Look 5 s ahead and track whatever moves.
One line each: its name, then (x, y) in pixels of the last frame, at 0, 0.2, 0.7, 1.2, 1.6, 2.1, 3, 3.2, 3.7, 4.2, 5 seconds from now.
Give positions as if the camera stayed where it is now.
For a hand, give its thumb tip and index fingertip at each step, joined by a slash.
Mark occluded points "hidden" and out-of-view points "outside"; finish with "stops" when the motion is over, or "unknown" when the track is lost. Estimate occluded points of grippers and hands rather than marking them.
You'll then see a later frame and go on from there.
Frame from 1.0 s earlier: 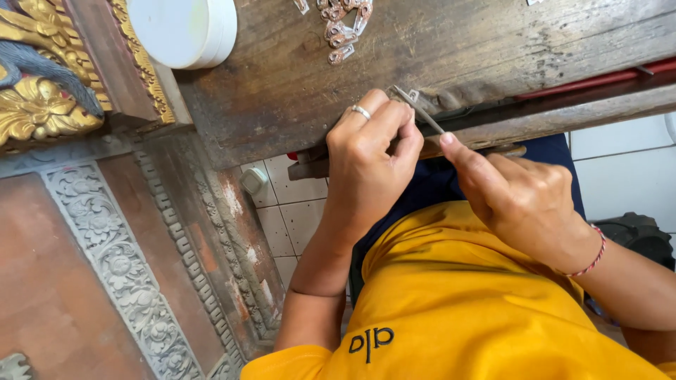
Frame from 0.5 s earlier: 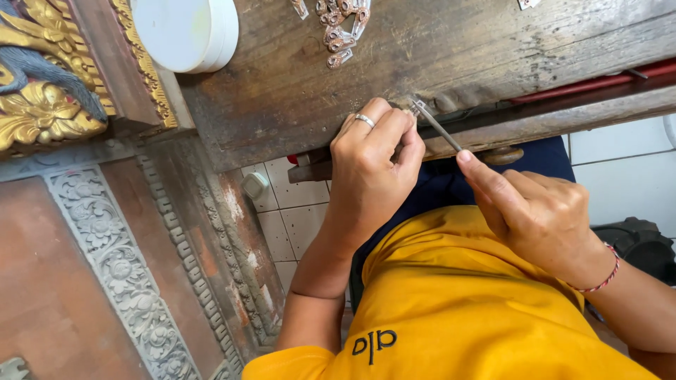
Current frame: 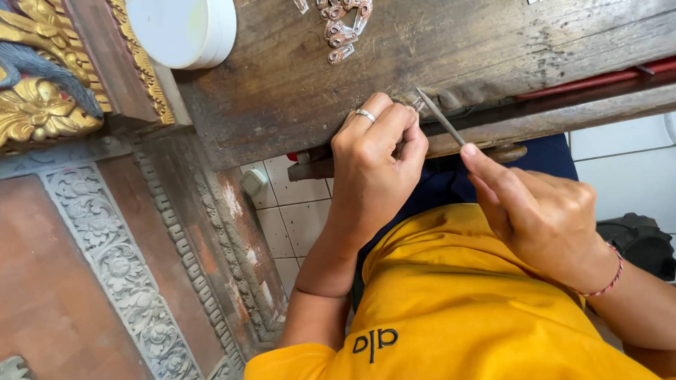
thin metal needle file: (444, 119) (440, 131) (442, 136) (427, 104) (420, 102) (426, 89) (419, 105) (441, 126) (435, 122) (452, 111) (439, 93)
right hand: (477, 173)/(466, 148) (479, 184)/(462, 159) (487, 190)/(469, 163) (469, 158)/(450, 136) (465, 155)/(446, 135) (472, 147)/(456, 120) (465, 150)/(445, 131) (481, 166)/(465, 149) (478, 170)/(458, 150) (488, 164)/(478, 140) (473, 155)/(462, 130)

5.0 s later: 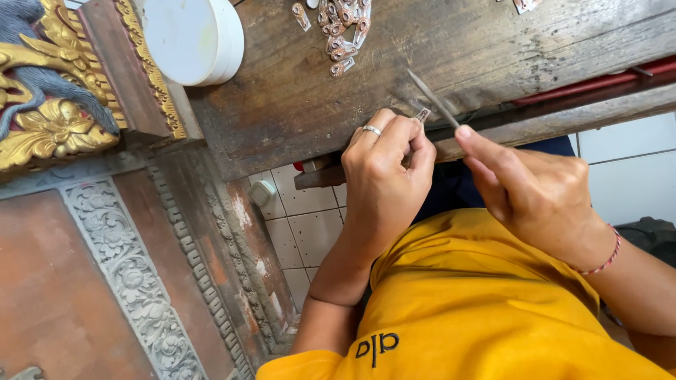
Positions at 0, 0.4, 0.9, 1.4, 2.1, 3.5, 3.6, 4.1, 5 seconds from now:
thin metal needle file: (437, 102) (429, 126) (454, 137) (444, 136) (423, 112) (441, 123) (437, 132) (454, 138) (448, 137)
right hand: (473, 161)/(460, 138) (473, 169)/(452, 148) (491, 182)/(479, 161) (482, 174)/(470, 158) (469, 162)/(451, 139) (475, 178)/(466, 150) (476, 180)/(462, 156) (493, 185)/(479, 162) (489, 186)/(474, 162)

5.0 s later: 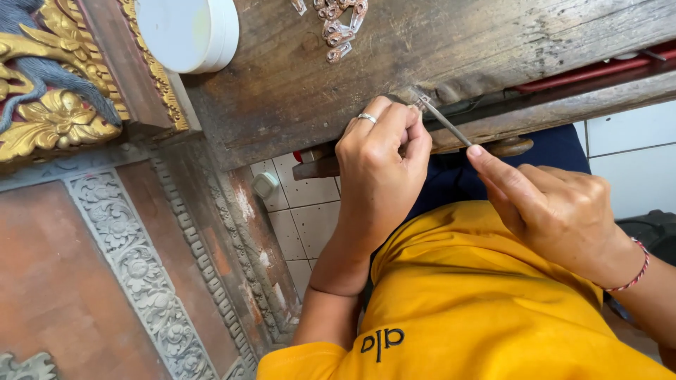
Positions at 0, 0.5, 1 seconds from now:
thin metal needle file: (448, 125) (434, 84) (422, 92)
right hand: (490, 176)/(474, 151) (475, 149)/(459, 122) (469, 145)/(453, 121)

